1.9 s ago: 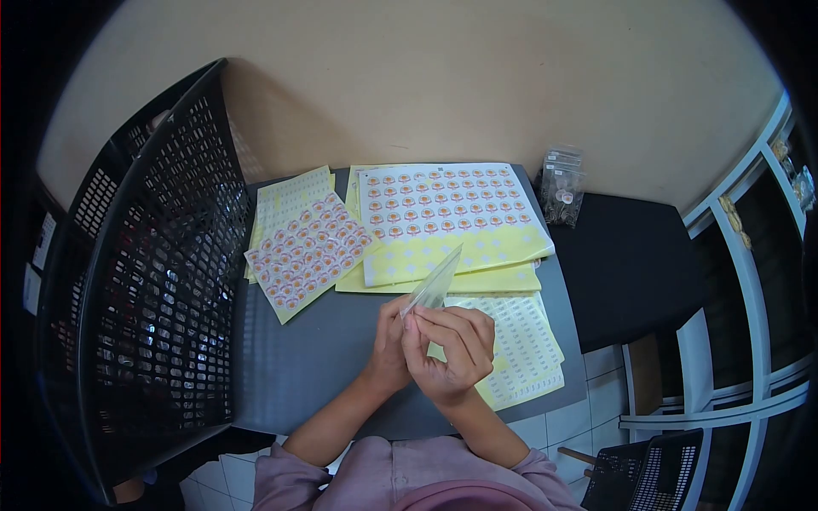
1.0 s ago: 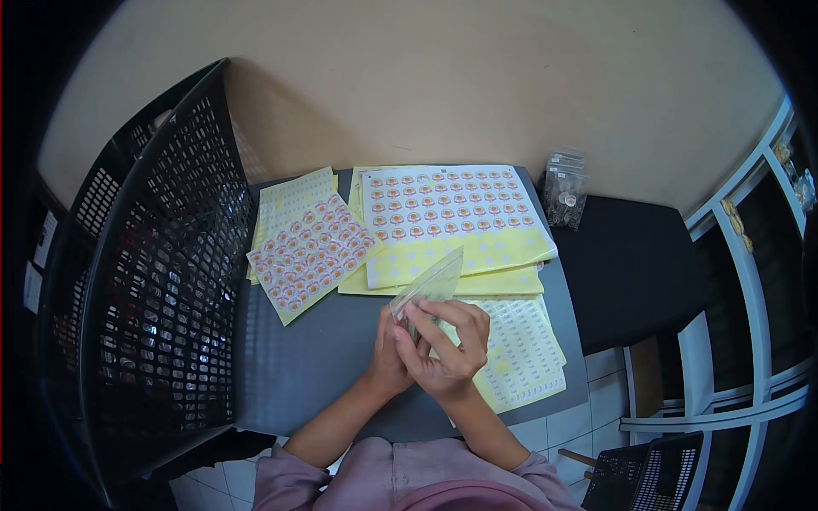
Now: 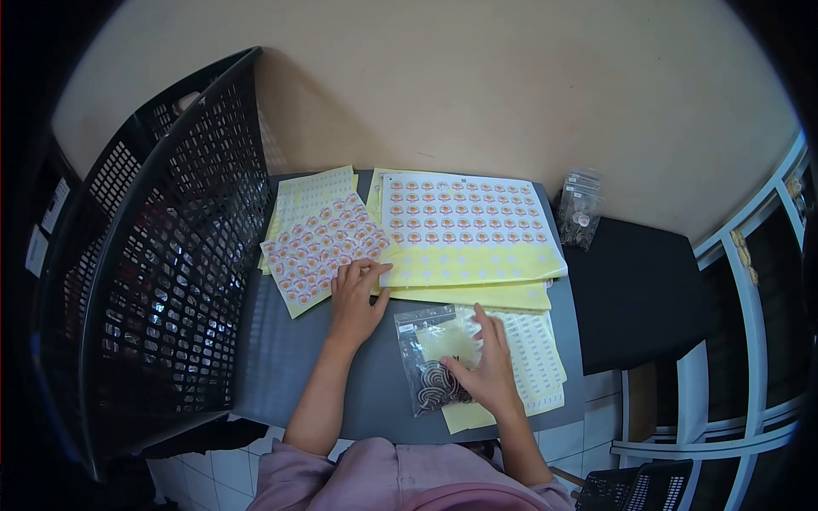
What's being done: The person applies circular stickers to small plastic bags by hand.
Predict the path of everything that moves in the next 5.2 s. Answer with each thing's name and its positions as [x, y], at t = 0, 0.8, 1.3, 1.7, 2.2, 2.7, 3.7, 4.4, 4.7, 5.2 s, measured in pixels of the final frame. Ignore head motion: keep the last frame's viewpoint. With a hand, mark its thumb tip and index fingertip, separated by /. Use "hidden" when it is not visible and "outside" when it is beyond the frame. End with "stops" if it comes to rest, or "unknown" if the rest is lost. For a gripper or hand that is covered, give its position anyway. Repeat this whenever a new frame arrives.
clear zip bag of dark spiral pieces: [432, 360] [429, 366] [429, 366] [429, 366] [429, 366] [429, 366] [429, 366] [429, 366] [433, 369] [419, 372]
large white and yellow sheets of orange stickers: [469, 229] [464, 210] [468, 184] [469, 212] [477, 196] [475, 212] [483, 208] [469, 224] stops
mostly empty yellow sticker sheet: [468, 295] [468, 295] [440, 247] [439, 250] [459, 267] [497, 294] stops
round sticker: hidden hidden hidden hidden hidden hidden [408, 222] [455, 298] [472, 338] [473, 368]
left hand: [383, 294]/[385, 271] [404, 301]/[400, 269] [398, 290]/[401, 278] [399, 290]/[403, 282] [436, 330]/[441, 324] [424, 313]/[428, 290] [414, 306]/[390, 264] [374, 282]/[355, 274] [413, 358]/[385, 354] [422, 369]/[435, 348]
right hand: [451, 353]/[481, 305] [440, 271]/[433, 244] [459, 229]/[445, 193] [459, 248]/[442, 220] [453, 239]/[439, 208] [401, 246]/[406, 230] [412, 213]/[415, 211] [463, 298]/[462, 300] [481, 335]/[480, 339] [481, 361]/[475, 369]

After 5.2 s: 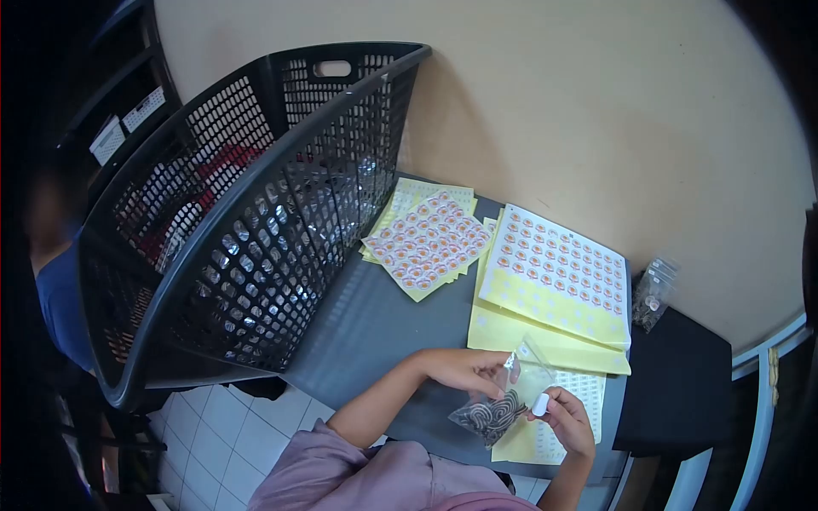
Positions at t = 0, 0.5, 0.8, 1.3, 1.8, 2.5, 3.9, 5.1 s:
clear zip bag of dark spiral pieces: [504, 395] [526, 316] [540, 322] [538, 320] [536, 318] [535, 322] [680, 327] [661, 307]
round sticker: [541, 405] [535, 348] [536, 348] [536, 346] [532, 338] [531, 333] [662, 340] [650, 324]
left hand: [502, 394]/[515, 379] [503, 318]/[517, 305] [512, 331]/[526, 315] unknown
right hand: [549, 401]/[541, 406] [536, 357]/[537, 359] [536, 357]/[536, 355] [534, 357]/[534, 353] [517, 359]/[526, 341] [520, 363]/[533, 343] [665, 349]/[674, 344] [628, 336]/[665, 333]

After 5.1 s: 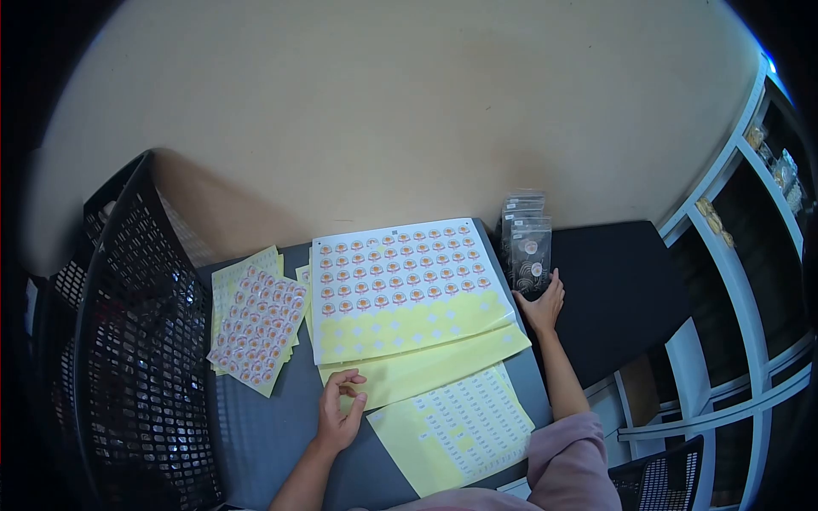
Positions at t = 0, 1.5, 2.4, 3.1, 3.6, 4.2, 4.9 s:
clear zip bag of dark spiral pieces: [530, 258] hidden hidden [514, 270] stops
clear zip bag of dark spiral pieces: hidden hidden hidden hidden [352, 454] [368, 404] [345, 430]
large black plastic basket: [130, 351] [157, 398] hidden [140, 409] [114, 385] stops
round sticker: [537, 268] hidden hidden hidden [521, 278] stops

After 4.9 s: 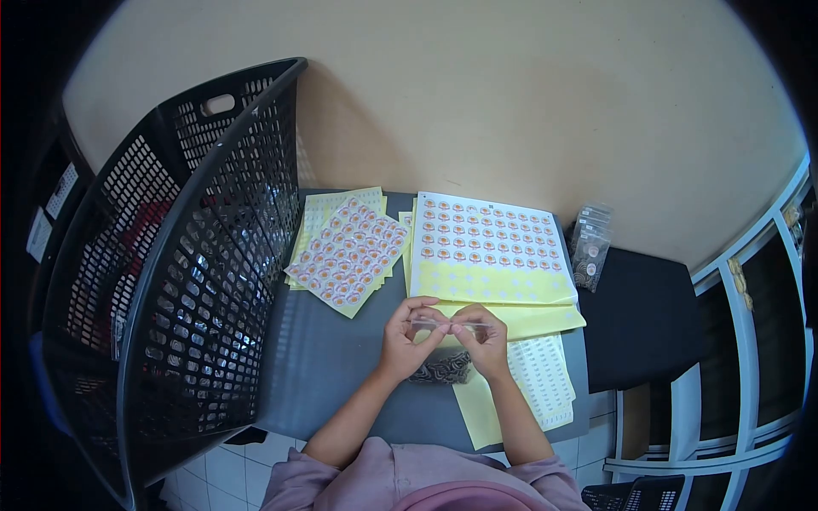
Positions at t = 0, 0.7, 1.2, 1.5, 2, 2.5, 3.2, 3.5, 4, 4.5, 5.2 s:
clear zip bag of dark spiral pieces: [444, 353] [441, 354] [439, 350] [438, 345] [440, 340] [440, 323] [428, 332] [432, 335] [434, 318] [424, 291] [417, 290]
tiny white label: hidden hidden hidden hidden hidden hidden hidden [493, 381] [506, 356] [403, 303] [393, 295]
left hand: [447, 329]/[435, 300] [444, 329]/[432, 303] [436, 323]/[418, 291] [424, 314]/[415, 282] [416, 308]/[420, 282] [426, 312]/[434, 302] [426, 314]/[446, 314] [427, 318]/[444, 317] [426, 319]/[421, 310] [426, 321]/[406, 289] [414, 316]/[405, 289]
right hand: [451, 328]/[453, 324] [448, 331]/[450, 326] [453, 328]/[452, 323] [460, 321]/[453, 317] [475, 311]/[452, 311] [542, 322]/[549, 293] [482, 391]/[499, 380] [489, 388]/[495, 385] [504, 362]/[508, 361] [405, 317]/[407, 314] [398, 311]/[400, 304]

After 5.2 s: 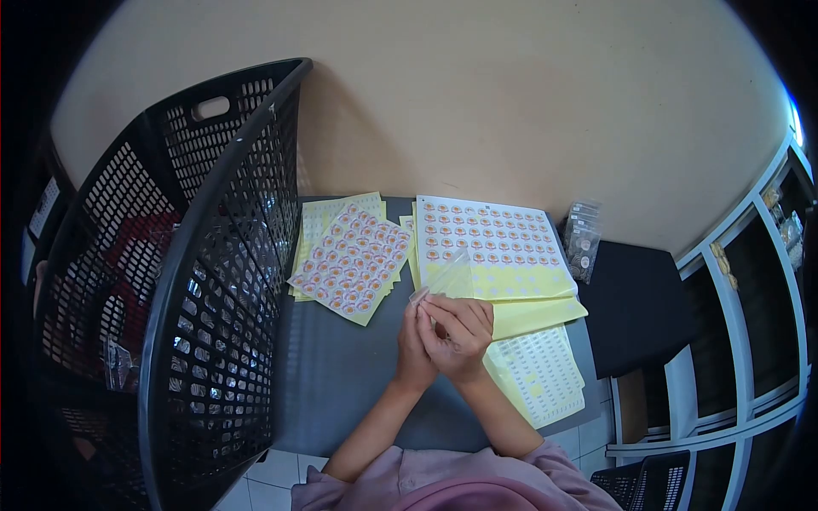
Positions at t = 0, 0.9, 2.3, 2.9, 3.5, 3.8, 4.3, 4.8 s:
clear zip bag of dark spiral pieces: [441, 291] [444, 311] [349, 254] [339, 253] [393, 300] [446, 349] [438, 363] [435, 365]
large white and yellow sheets of orange stickers: [491, 247] [491, 247] [491, 247] [491, 247] [502, 242] [503, 242] [514, 235] [515, 235]
tiny white label: [419, 298] [412, 288] hidden hidden hidden [459, 308] [463, 329] [464, 329]
left hand: [438, 317]/[426, 291] [440, 316]/[414, 283] [329, 275]/[344, 269] [324, 275]/[338, 265] [379, 294]/[392, 296] [434, 341]/[435, 337] [431, 351]/[435, 333] [429, 351]/[436, 335]
right hand: [424, 313]/[428, 306] [461, 308]/[485, 276] [369, 309]/[363, 299] [426, 302]/[421, 274] [463, 321]/[472, 285] [460, 300]/[465, 272] [468, 253]/[468, 230] [455, 253]/[462, 249]

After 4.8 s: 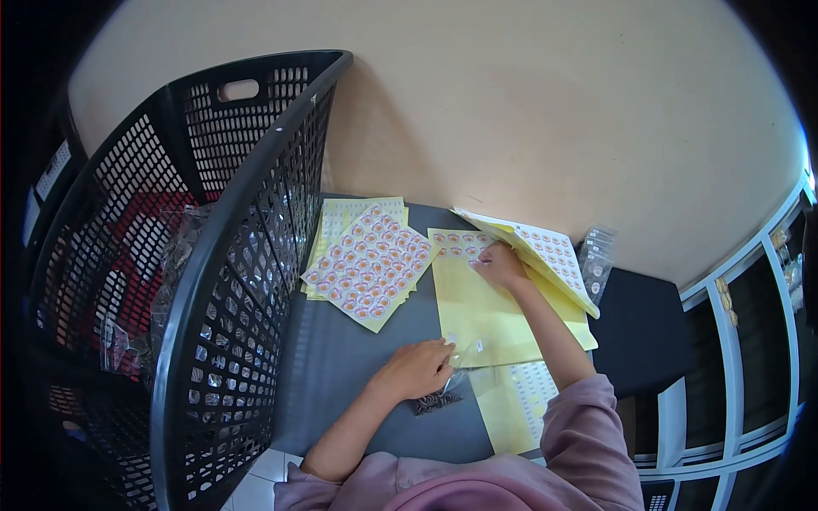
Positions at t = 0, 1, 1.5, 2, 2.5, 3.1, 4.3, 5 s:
clear zip bag of dark spiral pieces: [447, 379] [452, 379] [452, 380] [450, 321] [463, 317] [470, 316] [607, 354] [596, 285]
large white and yellow sheets of orange stickers: [533, 255] [534, 257] [529, 257] [515, 270] stops
round sticker: hidden [471, 260] [462, 271] [501, 305] [472, 317] [473, 323] [606, 360] [593, 294]
tiny white label: [479, 346] [481, 347] [482, 345] [431, 269] [448, 269] [452, 279] [593, 329] [587, 270]
left hand: [444, 365]/[450, 349] [447, 367]/[449, 352] [446, 366]/[448, 354] [430, 326]/[437, 326] [443, 327]/[454, 294] [463, 336]/[462, 297] [603, 361]/[598, 341] [558, 417]/[552, 395]
right hand: [474, 267]/[480, 264] [473, 256]/[479, 257] [457, 270]/[464, 272] [499, 312]/[500, 310] [481, 319]/[486, 317] [479, 323]/[501, 306] [608, 364]/[629, 326] [594, 309]/[599, 299]

